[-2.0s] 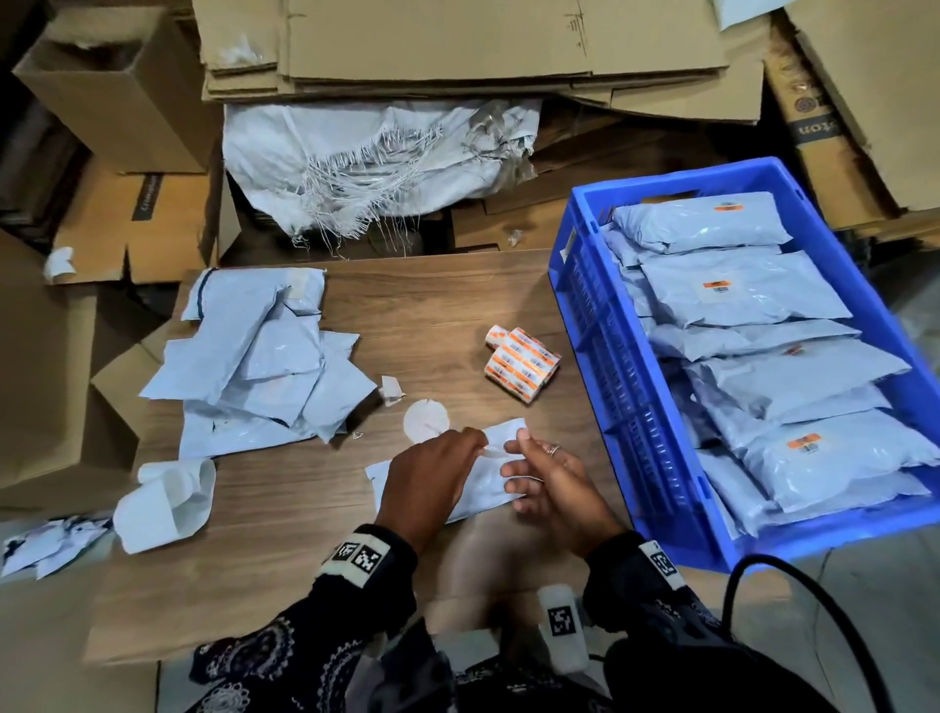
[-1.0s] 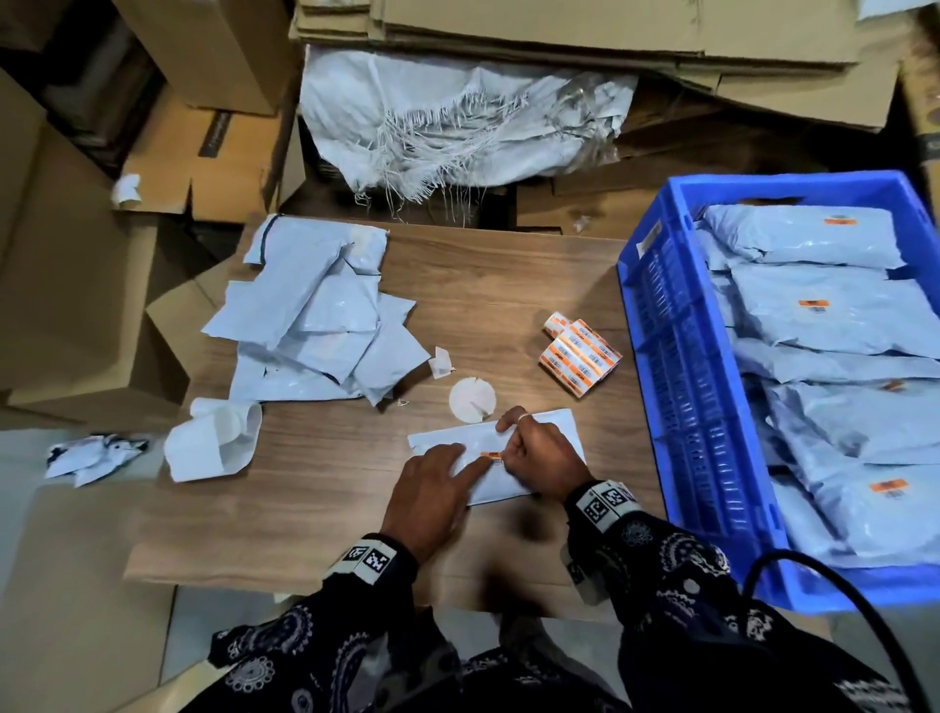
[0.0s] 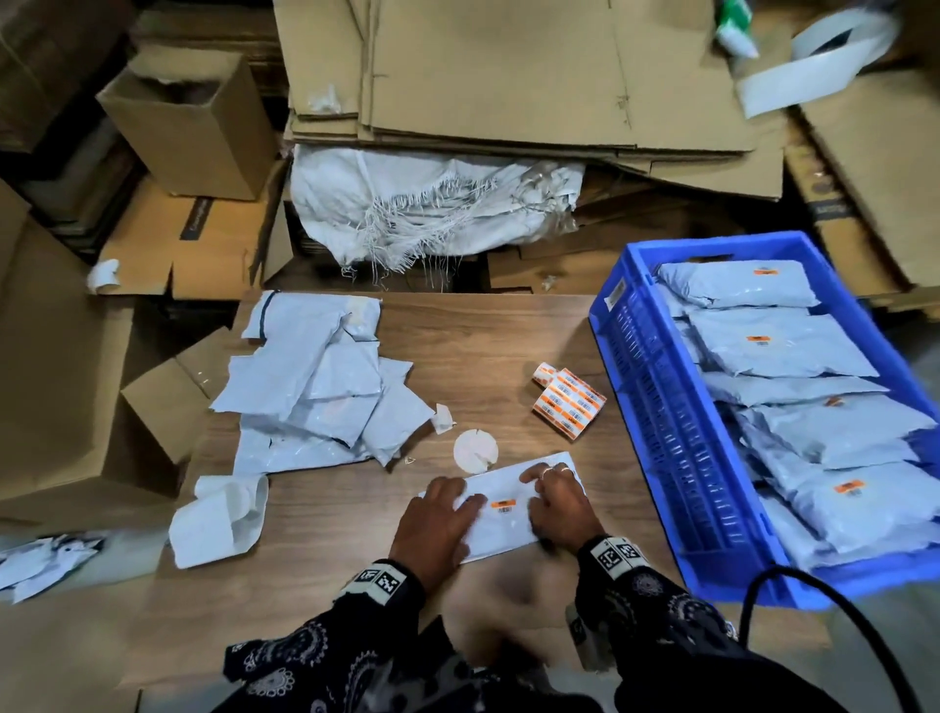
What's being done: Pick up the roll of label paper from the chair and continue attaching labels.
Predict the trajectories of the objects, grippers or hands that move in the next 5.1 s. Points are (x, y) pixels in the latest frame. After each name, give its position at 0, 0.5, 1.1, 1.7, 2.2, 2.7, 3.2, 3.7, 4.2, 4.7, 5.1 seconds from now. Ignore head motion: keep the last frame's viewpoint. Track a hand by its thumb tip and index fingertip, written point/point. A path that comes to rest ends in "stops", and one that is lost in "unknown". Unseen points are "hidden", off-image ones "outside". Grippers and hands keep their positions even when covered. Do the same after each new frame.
white poly mailer: (502, 507) (542, 458) (691, 338) (758, 336) (763, 333) (749, 336) (763, 331) stops
white poly mailer: (279, 365) (279, 365) (279, 365) (279, 365) (279, 365) (279, 365) (272, 359) (259, 326) (433, 487) (545, 560) (636, 527)
left hand: (464, 572)/(475, 516) (488, 500)/(496, 445) (662, 420)/(667, 340) (696, 409)/(713, 367) (673, 421)/(684, 379) (574, 443)/(582, 404) (339, 456)/(327, 400) (252, 404)/(262, 374) (397, 466)/(423, 442) (415, 528)/(431, 510) (403, 523)/(399, 499)
right hand: (538, 502)/(521, 484) (576, 478)/(585, 466) (731, 349)/(751, 334) (761, 352)/(776, 346) (745, 332)/(754, 306) (722, 347)/(730, 317) (560, 380)/(562, 370) (444, 468)/(443, 459) (540, 435)/(558, 410) (562, 502)/(568, 508) (575, 425)/(581, 423)

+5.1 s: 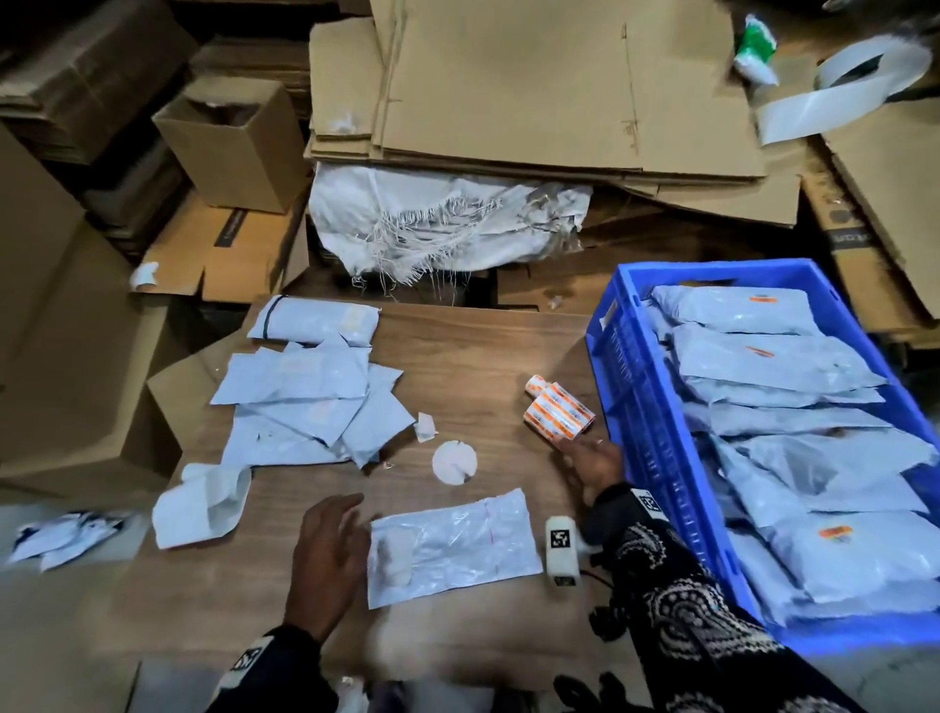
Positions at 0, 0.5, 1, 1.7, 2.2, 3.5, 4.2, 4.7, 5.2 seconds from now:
white poly mailer: (452, 548) (452, 548) (452, 548) (452, 548) (452, 548) (366, 527) (349, 527) (342, 537) (390, 570)
roll of orange and white labels: (558, 412) (550, 436) (546, 443) (550, 436) (546, 446) (560, 411) stops
left hand: (364, 525)/(363, 501) (494, 471)/(482, 430) (520, 470)/(519, 473) (524, 482)/(535, 482) (509, 482)/(520, 476) (374, 575)/(367, 522) (373, 542)/(378, 536) (392, 547)/(378, 522) (450, 561)/(435, 524)
right hand: (554, 444)/(560, 442) (579, 446)/(569, 451) (582, 448)/(590, 434) (536, 478)/(533, 471) (568, 458)/(560, 463) (392, 558)/(388, 544) (409, 545)/(399, 521) (423, 544)/(407, 522) (484, 571)/(477, 542)

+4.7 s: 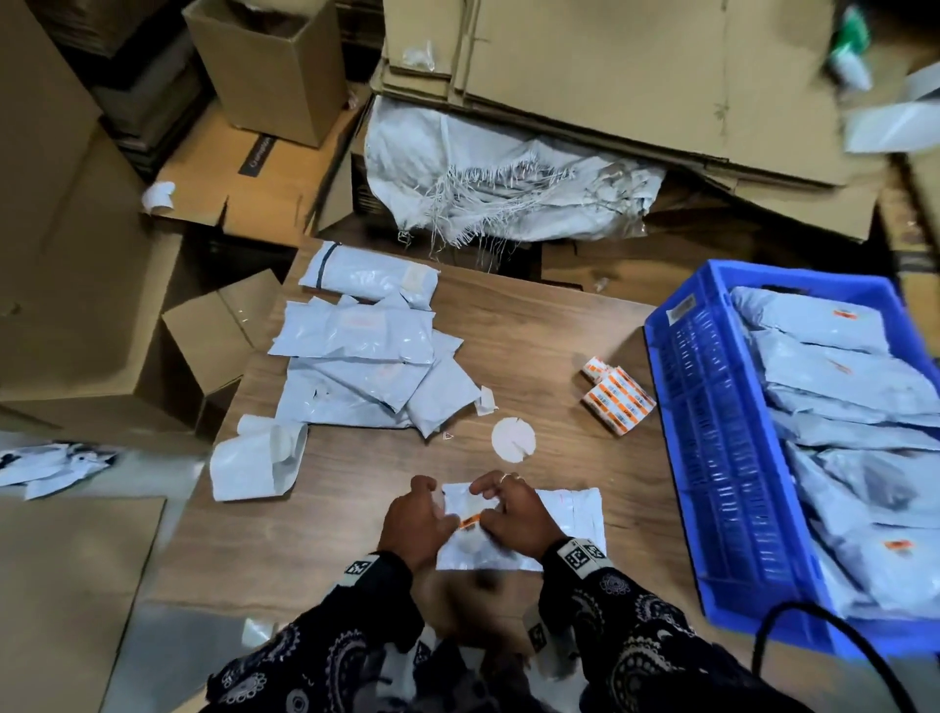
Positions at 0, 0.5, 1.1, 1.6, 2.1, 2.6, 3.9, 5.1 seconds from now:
white poly mailer: (520, 528) (560, 553) (649, 410) (878, 392) (908, 473) (873, 465) hidden (893, 462)
white poly mailer: (355, 332) (355, 332) (355, 332) (355, 332) (355, 332) (355, 332) (337, 323) (590, 518)
left hand: (455, 519)/(437, 492) (516, 538)/(497, 499) (569, 433)/(553, 405) (688, 375)/(688, 357) (736, 412)/(740, 404) (651, 425)/(656, 422) (251, 440)/(258, 427) (516, 476)/(522, 470)
right hand: (488, 519)/(471, 495) (548, 549)/(538, 521) (638, 474)/(660, 477) (912, 412)/outside outside (824, 467)/(842, 438) (361, 357)/(375, 310) (617, 426)/(621, 425)

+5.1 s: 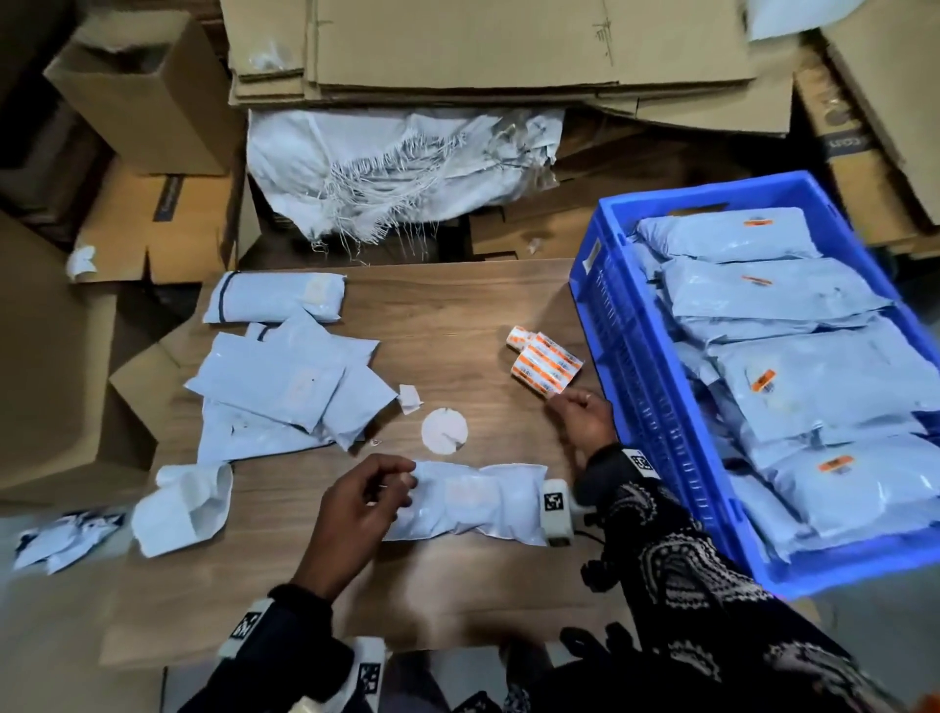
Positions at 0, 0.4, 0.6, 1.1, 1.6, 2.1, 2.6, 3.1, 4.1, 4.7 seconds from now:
roll of orange and white labels: (545, 365) (541, 394) (544, 406) (542, 399) (543, 397) (541, 401) (533, 372) stops
left hand: (407, 479)/(414, 471) (512, 416)/(494, 387) (536, 432)/(536, 417) (533, 428)/(532, 418) (536, 445)/(536, 404) (516, 443)/(518, 406) (432, 448)/(426, 432) (433, 518)/(440, 500) (434, 519)/(436, 511) (432, 522)/(434, 518)
right hand: (543, 396)/(548, 394) (571, 403)/(563, 403) (573, 408)/(565, 407) (549, 444)/(555, 433) (553, 445)/(554, 441) (605, 424)/(596, 434) (560, 458)/(547, 458) (464, 491)/(469, 481) (458, 488)/(477, 468) (486, 491)/(477, 474)

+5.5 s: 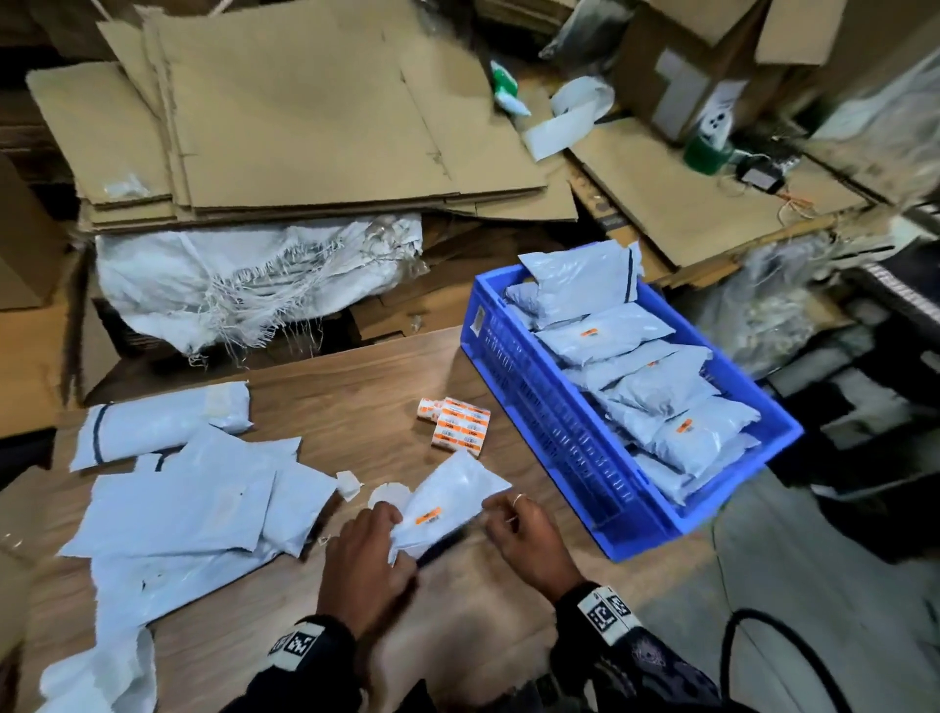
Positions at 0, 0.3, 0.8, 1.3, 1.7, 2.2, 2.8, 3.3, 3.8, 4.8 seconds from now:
white poly mailer: (445, 504) (472, 433) (633, 286) (620, 324) (621, 331) (611, 332) stops
white poly mailer: (173, 512) (173, 512) (173, 512) (173, 512) (173, 512) (173, 512) (171, 504) (347, 536) (391, 569) (412, 562)
roll of orange and white labels: (460, 426) (460, 426) (460, 426) (460, 426) (460, 426) (460, 426) (460, 426) (460, 426) (460, 426) (472, 457)
left hand: (410, 565)/(402, 530) (435, 503)/(432, 475) (519, 436)/(512, 416) (527, 451)/(522, 431) (488, 493)/(486, 484) (313, 588)/(316, 580) (142, 703)/(145, 692) (324, 578)/(324, 533) (402, 618)/(404, 599) (484, 485)/(481, 478)
right hand: (483, 514)/(485, 506) (478, 449)/(505, 438) (649, 298)/(681, 292) (617, 319)/(625, 309) (585, 342)/(589, 326) (394, 455)/(400, 449) (251, 543)/(231, 533) (394, 546)/(373, 532) (472, 478)/(470, 465) (500, 441)/(498, 454)

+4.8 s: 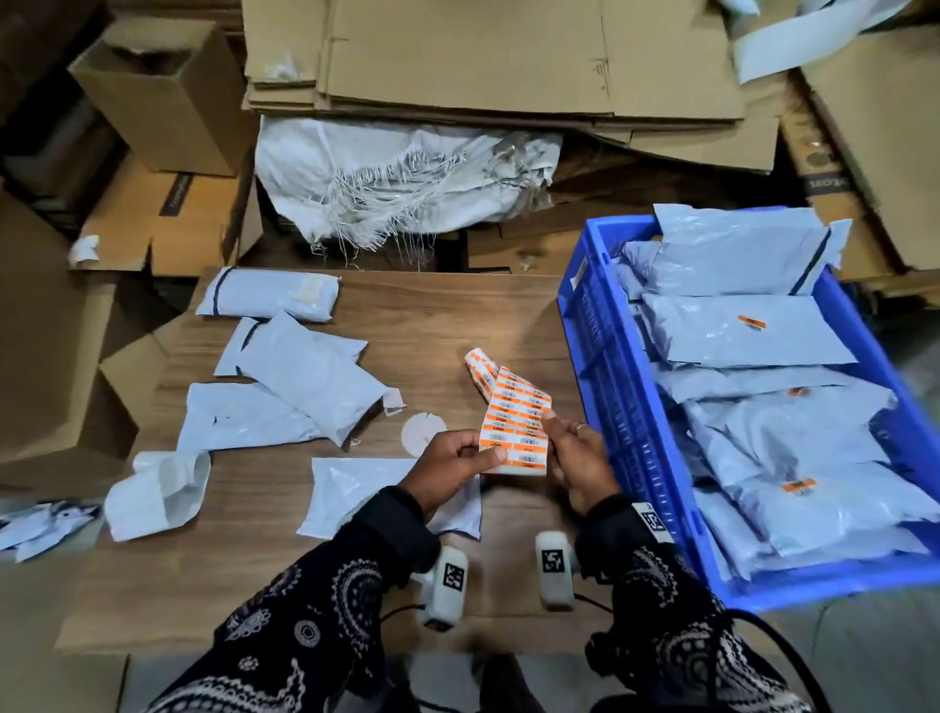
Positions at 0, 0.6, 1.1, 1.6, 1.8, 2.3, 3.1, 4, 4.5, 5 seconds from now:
white poly mailer: (385, 498) (385, 498) (385, 498) (385, 498) (385, 498) (385, 492) (384, 492) (404, 510) (370, 457) (789, 336)
roll of orange and white labels: (513, 419) (505, 408) (507, 400) (495, 403) (484, 402) (507, 381) stops
left hand: (503, 452)/(507, 445) (487, 452)/(486, 443) (477, 443)/(490, 432) (456, 436)/(459, 418) (426, 436)/(425, 419) (408, 505)/(423, 487) (403, 505)/(424, 486) (366, 515)/(330, 466) (353, 466)/(343, 425) (468, 390)/(476, 362)
right hand: (545, 413)/(538, 427) (529, 433)/(530, 421) (495, 429)/(494, 425) (548, 404)/(544, 410) (543, 421)/(539, 420) (448, 505)/(438, 498) (440, 498)/(447, 496) (481, 519)/(465, 519) (459, 454)/(454, 453) (772, 350)/(784, 363)

